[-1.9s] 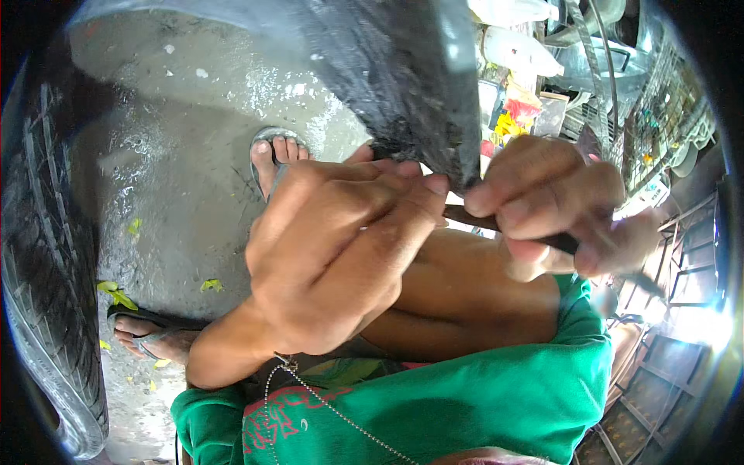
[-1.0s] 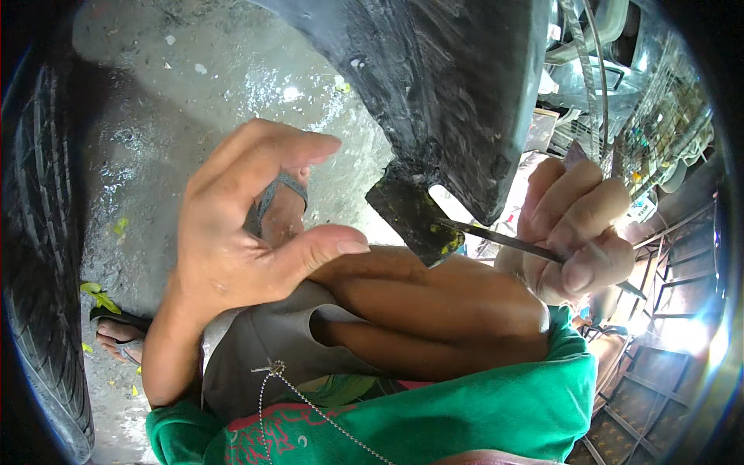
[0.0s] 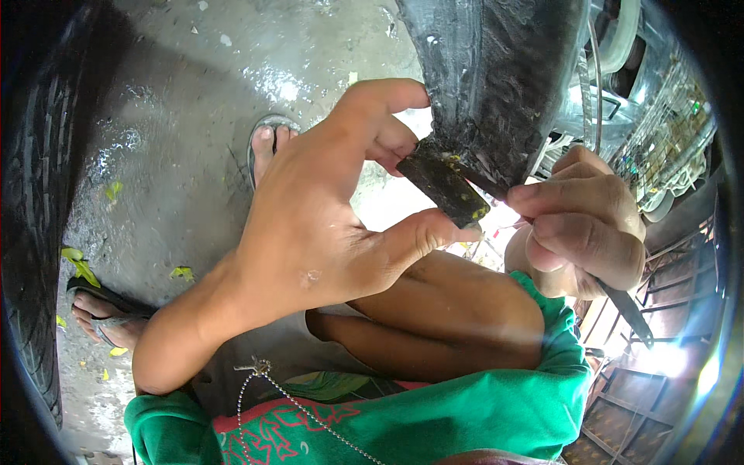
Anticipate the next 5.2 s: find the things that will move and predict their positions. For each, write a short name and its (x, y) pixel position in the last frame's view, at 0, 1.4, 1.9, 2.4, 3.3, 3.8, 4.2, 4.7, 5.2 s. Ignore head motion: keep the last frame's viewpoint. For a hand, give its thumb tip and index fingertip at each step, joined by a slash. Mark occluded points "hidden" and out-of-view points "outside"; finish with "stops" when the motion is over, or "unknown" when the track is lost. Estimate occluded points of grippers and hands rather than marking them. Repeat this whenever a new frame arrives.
thin metal knife: (552, 232) (597, 246) (562, 237) (539, 259) (611, 233) (575, 201) (622, 246) (606, 201) (574, 116)
left hand: (447, 245)/(412, 98) (438, 133)/(440, 140) (443, 156)/(439, 148) (449, 146)/(430, 139) (460, 145)/(431, 140) (439, 147)/(431, 147) (442, 144)/(437, 143) (436, 127)/(442, 138) (436, 75)/(489, 111)
right hand: (523, 265)/(554, 229) (571, 281)/(599, 226) (501, 240)/(548, 226) (498, 266)/(525, 242) (646, 324)/(670, 243) (577, 217)/(605, 180) (568, 252)/(576, 196) (531, 231)/(549, 164) (467, 137)/(493, 107)

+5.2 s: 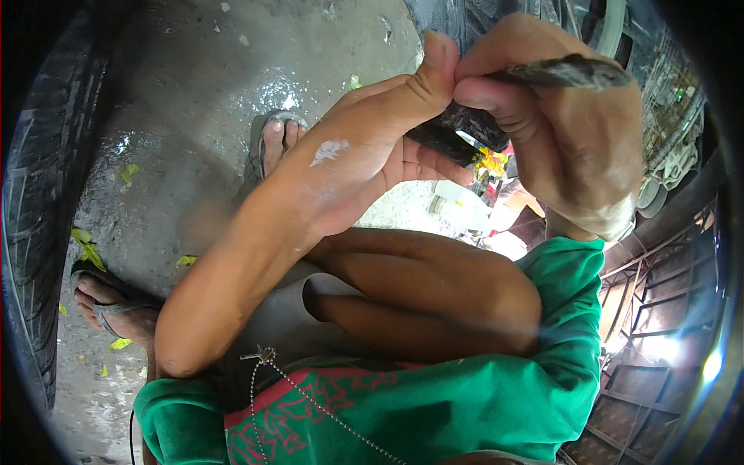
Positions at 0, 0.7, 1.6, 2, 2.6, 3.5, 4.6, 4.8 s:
thin metal knife: (529, 73) (569, 138) (498, 180) (547, 185) (482, 186) (546, 171) (548, 173) (550, 177)
left hand: (433, 60)/(475, 92) (433, 110)/(442, 114) (411, 141)/(426, 117) (410, 132)/(427, 119) (411, 140)/(424, 121) (389, 181)/(393, 122) (426, 172)/(422, 146) (429, 176)/(425, 143)
right hand: (457, 95)/(472, 74) (606, 156)/(582, 120) (484, 211)/(487, 170) (589, 247)/(583, 193) (481, 217)/(496, 206) (576, 237)/(572, 179) (562, 234)/(565, 193) (572, 242)/(581, 195)

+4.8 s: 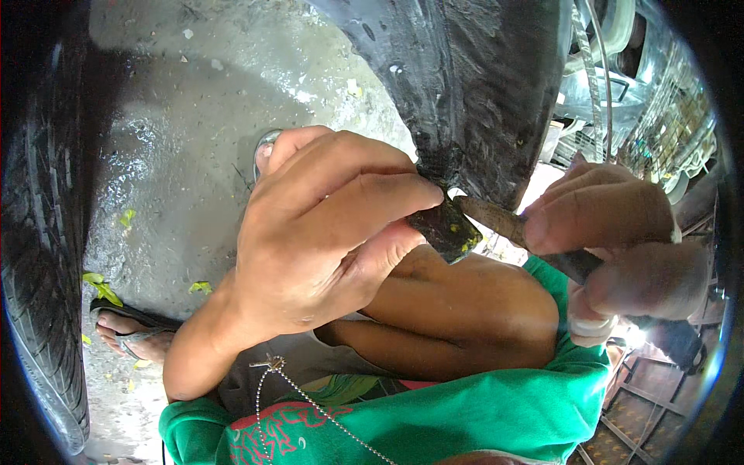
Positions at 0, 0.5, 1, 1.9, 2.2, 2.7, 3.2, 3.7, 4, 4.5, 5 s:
thin metal knife: (564, 258) (560, 254) (565, 245) (572, 252) (571, 256) (594, 258) (543, 294) (582, 252) (532, 287) (506, 257) (512, 251)
left hand: (418, 235)/(414, 192) (430, 239)/(417, 186) (431, 229)/(430, 175) (449, 240)/(427, 176) (448, 242)/(430, 185) (435, 258)/(448, 223) (430, 257)/(444, 231) (406, 221)/(437, 205) (414, 226)/(429, 192) (400, 212)/(429, 194) (418, 219)/(406, 133)
right hand: (573, 343)/(595, 297) (540, 324)/(581, 288) (560, 326)/(596, 280) (560, 312)/(598, 262) (556, 319)/(595, 273) (629, 319)/(660, 286) (541, 358)/(561, 355) (587, 305)/(641, 267) (549, 344)/(602, 312) (491, 294)/(542, 277) (506, 296)/(534, 284)

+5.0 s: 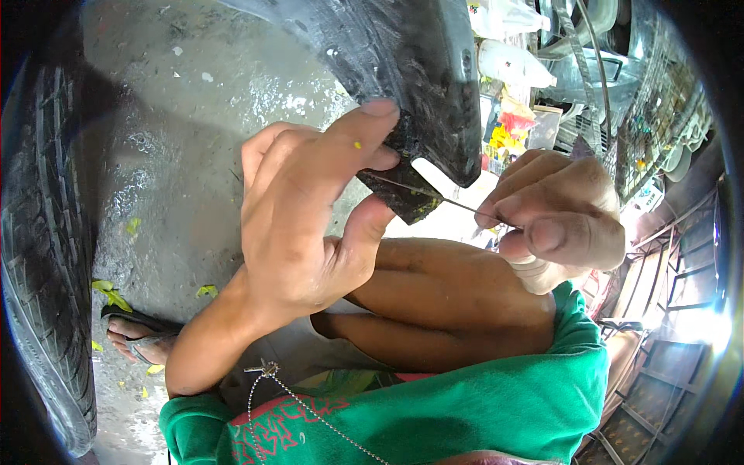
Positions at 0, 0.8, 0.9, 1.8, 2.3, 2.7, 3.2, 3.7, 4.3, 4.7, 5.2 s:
thin metal knife: (488, 217) (549, 175) (548, 174) (463, 250) (414, 272) (369, 288) hidden hidden hidden hidden hidden
left hand: (393, 196)/(365, 113) (328, 189)/(288, 84) (285, 130)/(254, 81) (362, 156)/(371, 119) (385, 193)/(393, 157) (371, 179)/(386, 158) (332, 169)/(297, 105) (306, 184)/(284, 138) (543, 383)/(693, 175) (503, 304)/(556, 99) unknown
right hand: (490, 266)/(514, 248) (581, 233)/(588, 193) (584, 238)/(591, 192) (457, 372)/(515, 306) (373, 271)/(371, 264) (383, 279)/(357, 278) (631, 151)/(618, 77) outside outside outside unknown

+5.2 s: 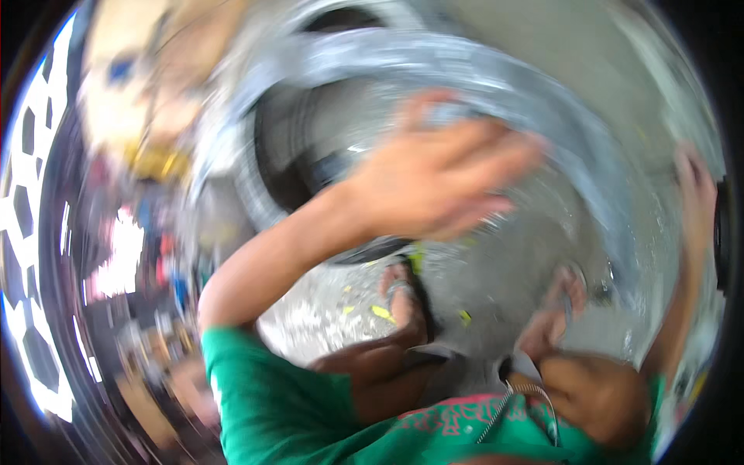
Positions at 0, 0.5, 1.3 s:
left hand: (495, 204)/(528, 150) (243, 274)/(236, 239) outside
right hand: (589, 27)/(584, 34) (692, 126)/(682, 108) unknown

